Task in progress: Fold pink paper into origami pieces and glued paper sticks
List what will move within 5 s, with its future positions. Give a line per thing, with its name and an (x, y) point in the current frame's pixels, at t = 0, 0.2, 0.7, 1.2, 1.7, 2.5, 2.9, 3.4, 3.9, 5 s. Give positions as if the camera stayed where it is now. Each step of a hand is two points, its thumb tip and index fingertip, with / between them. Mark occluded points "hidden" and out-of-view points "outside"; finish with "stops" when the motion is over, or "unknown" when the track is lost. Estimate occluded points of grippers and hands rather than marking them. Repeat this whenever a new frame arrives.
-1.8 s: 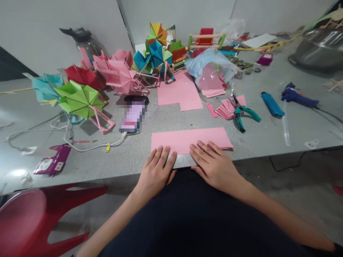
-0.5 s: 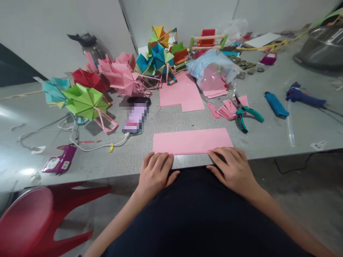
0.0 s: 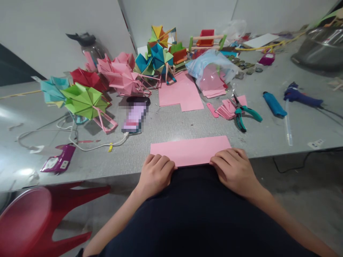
folded pink paper strip: (191, 152) (191, 151) (190, 149) (190, 143) (189, 142) (186, 140) (187, 140) (189, 143) (193, 143) (193, 152)
left hand: (174, 163)/(172, 168) (171, 160)/(169, 165) (166, 156)/(169, 157) (180, 168)/(179, 153) (181, 170)/(178, 152) (180, 168)/(178, 150) (170, 168)/(168, 150) (168, 166)/(166, 158) (188, 167)/(183, 155) (187, 165)/(188, 161)
right hand: (214, 160)/(212, 164) (213, 156)/(214, 162) (211, 151)/(215, 158) (211, 145)/(214, 152) (208, 145)/(208, 150) (201, 167)/(202, 143) (219, 160)/(223, 138) (212, 163)/(212, 154) (202, 161)/(201, 151) (206, 161)/(206, 163)

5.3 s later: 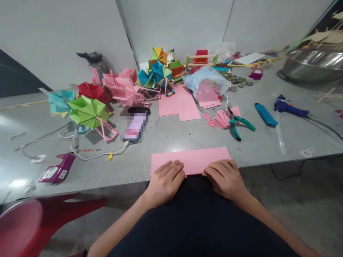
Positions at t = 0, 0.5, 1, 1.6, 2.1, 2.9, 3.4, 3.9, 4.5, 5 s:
left hand: (184, 174)/(185, 173) (182, 169)/(181, 171) (180, 168)/(171, 170) (165, 168)/(155, 173) (158, 164)/(156, 167) (180, 182)/(181, 165) (167, 180)/(170, 166) (182, 174)/(180, 174) (175, 165)/(172, 168) (167, 170)/(174, 167)
right hand: (206, 170)/(206, 174) (211, 167)/(208, 170) (224, 161)/(225, 166) (228, 161)/(232, 166) (230, 161)/(225, 161) (190, 176)/(180, 164) (220, 176)/(216, 159) (204, 170)/(198, 167) (214, 162)/(215, 167) (220, 170)/(208, 168)

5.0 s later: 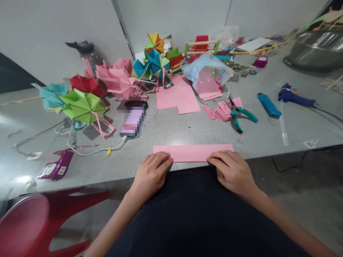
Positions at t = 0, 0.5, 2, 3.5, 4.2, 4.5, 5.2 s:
folded pink paper strip: (193, 153) (193, 153) (194, 154) (176, 150) stops
left hand: (166, 165)/(173, 161) (171, 170)/(171, 159) (179, 168)/(188, 160) (201, 172)/(197, 147) unknown
right hand: (219, 163)/(208, 162) (232, 163)/(225, 161) (214, 171)/(202, 161) (198, 165)/(199, 152) (202, 164)/(209, 150) (196, 167)/(203, 151) (197, 166)/(203, 152)

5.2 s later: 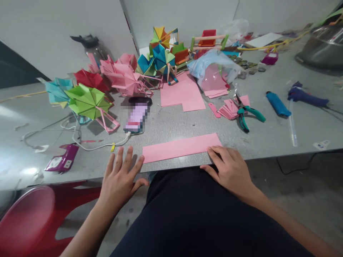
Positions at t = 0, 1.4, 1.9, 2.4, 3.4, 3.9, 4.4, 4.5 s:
folded pink paper strip: (182, 148) (193, 154) stops
left hand: (150, 177)/(145, 157) (164, 160)/(166, 163) (179, 173)/(182, 160) (179, 172)/(185, 160) (191, 167)/(198, 161) (178, 161)/(176, 166) (177, 156)/(175, 158) (177, 156)/(179, 159)
right hand: (201, 164)/(207, 150) (220, 154)/(220, 158) (208, 164)/(196, 163) (209, 165)/(207, 160) (211, 162)/(207, 161) (219, 161)/(212, 162) (208, 166)/(196, 157) (202, 167)/(189, 158)

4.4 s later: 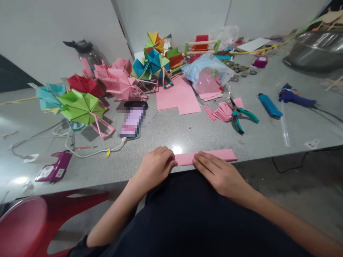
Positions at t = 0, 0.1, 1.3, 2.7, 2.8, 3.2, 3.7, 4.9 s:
left hand: (174, 160)/(172, 163) (174, 161)/(176, 163) (167, 172)/(168, 166) (183, 173)/(184, 167) (187, 173)/(183, 166) (186, 166)/(179, 165) (186, 172)/(185, 155) (164, 166)/(162, 171)
right hand: (205, 169)/(193, 161) (200, 170)/(186, 161) (218, 168)/(217, 159) (220, 163)/(214, 164) (216, 164)/(211, 163) (189, 168)/(186, 157) (194, 171)/(192, 152) (222, 161)/(222, 165)

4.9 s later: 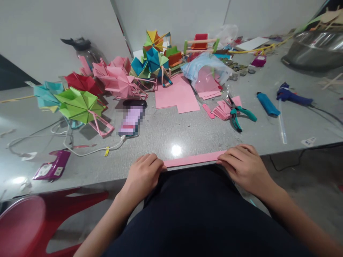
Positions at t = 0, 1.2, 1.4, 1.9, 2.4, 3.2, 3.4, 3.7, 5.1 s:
folded pink paper strip: (191, 160) (190, 157) (190, 157) (190, 157) (190, 156) (192, 163) (184, 152) (174, 126) (163, 136)
left hand: (163, 164)/(161, 169) (163, 158)/(160, 162) (163, 157)/(160, 162) (171, 164)/(179, 161) (191, 176)/(190, 157) (170, 168)/(170, 169) (180, 158)/(179, 163) (180, 126)/(175, 131) (172, 127)/(171, 130)
right hand: (220, 159)/(220, 163) (215, 151)/(218, 154) (215, 150)/(218, 154) (219, 152)/(213, 156) (198, 169)/(189, 159) (219, 153)/(218, 157) (209, 134)/(213, 140) (198, 74)/(202, 82) (242, 58)/(238, 80)

